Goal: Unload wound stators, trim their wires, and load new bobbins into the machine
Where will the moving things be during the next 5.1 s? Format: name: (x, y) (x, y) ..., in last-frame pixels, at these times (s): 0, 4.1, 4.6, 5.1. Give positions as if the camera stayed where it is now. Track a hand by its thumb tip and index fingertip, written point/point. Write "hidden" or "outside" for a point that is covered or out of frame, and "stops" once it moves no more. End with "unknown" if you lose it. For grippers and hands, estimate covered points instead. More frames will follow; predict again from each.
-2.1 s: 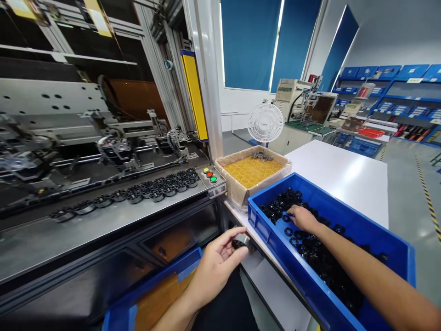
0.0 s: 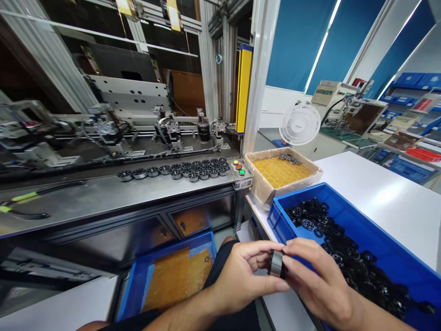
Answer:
silver stator core: hidden (292, 179) (276, 264) (276, 262)
left hand: (289, 296)/(285, 251) (297, 186)/(299, 177) (288, 297)/(285, 248) (286, 294)/(282, 249)

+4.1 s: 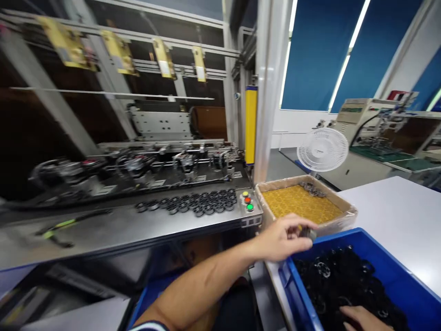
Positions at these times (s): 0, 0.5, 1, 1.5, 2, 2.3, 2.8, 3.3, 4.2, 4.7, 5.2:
silver stator core: (307, 234) outside outside outside outside outside outside outside outside (197, 269) hidden
black plastic bobbin cap: hidden hidden hidden hidden hidden hidden (319, 318) outside outside hidden hidden
left hand: (314, 247)/(318, 230) outside outside outside outside outside outside outside outside (192, 280)/(202, 258) (164, 219)/(166, 209)

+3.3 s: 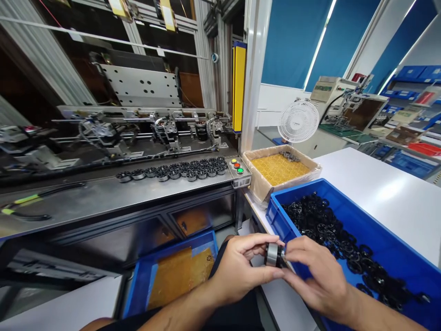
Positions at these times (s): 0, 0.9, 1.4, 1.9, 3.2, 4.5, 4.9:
silver stator core: (272, 255) (274, 259) (208, 206) hidden hidden hidden hidden
silver stator core: hidden hidden hidden hidden (295, 165) (277, 267) (265, 237)
black plastic bobbin cap: hidden hidden hidden hidden hidden (284, 269) (267, 242)
left hand: (285, 281)/(281, 242) (285, 286)/(284, 244) (206, 212)/(210, 199) (160, 181)/(159, 173) (298, 168)/(300, 162) (294, 311)/(292, 254) (266, 240)/(272, 228)
right hand: (287, 266)/(285, 261) (286, 268)/(279, 253) (285, 252)/(285, 224) (309, 235)/(301, 220) (314, 234)/(306, 231) (291, 278)/(280, 264) (313, 211)/(314, 210)

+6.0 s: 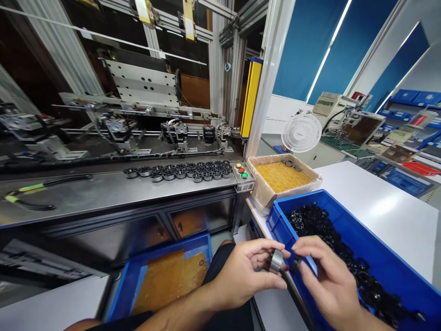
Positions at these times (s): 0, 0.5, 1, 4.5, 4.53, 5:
silver stator core: hidden hidden hidden (298, 176) (297, 181) (251, 240)
black plastic bobbin cap: (295, 261) (288, 268) (288, 271) hidden hidden hidden
left hand: (289, 297)/(284, 251) (293, 300)/(286, 255) (293, 303)/(288, 256) (302, 181)/(302, 172) (299, 185)/(300, 177) (263, 265)/(260, 230)
right hand: (302, 258)/(297, 253) (297, 277)/(291, 261) (297, 278)/(290, 264) unknown

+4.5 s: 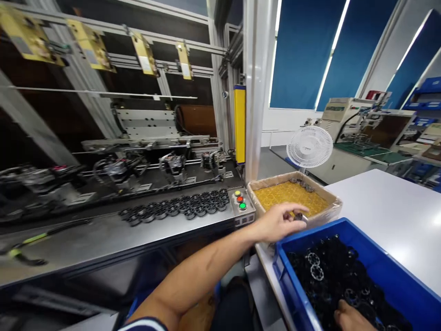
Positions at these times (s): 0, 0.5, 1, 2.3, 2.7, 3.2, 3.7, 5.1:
silver stator core: (301, 218) outside outside outside outside outside outside outside
black plastic bobbin cap: hidden (305, 288) outside outside outside outside hidden hidden
left hand: (305, 225)/(305, 211) outside/(236, 327) outside outside outside/(266, 324) outside outside outside

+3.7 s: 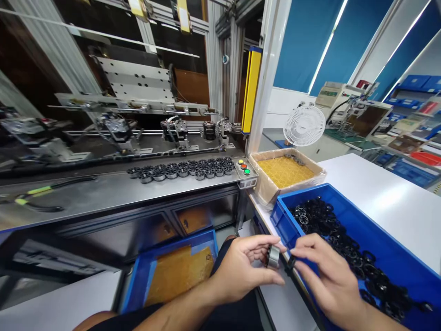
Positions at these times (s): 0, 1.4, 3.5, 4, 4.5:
green-handled wire cutters: (39, 193) (39, 193) (39, 193) (39, 193) outside
silver stator core: (274, 257) (280, 268) hidden hidden hidden
left hand: (285, 292)/(281, 244) (294, 306)/(290, 257) unknown
right hand: (300, 260)/(293, 256) (298, 279)/(291, 264) (41, 221)/(43, 193) (44, 218)/(49, 194) outside

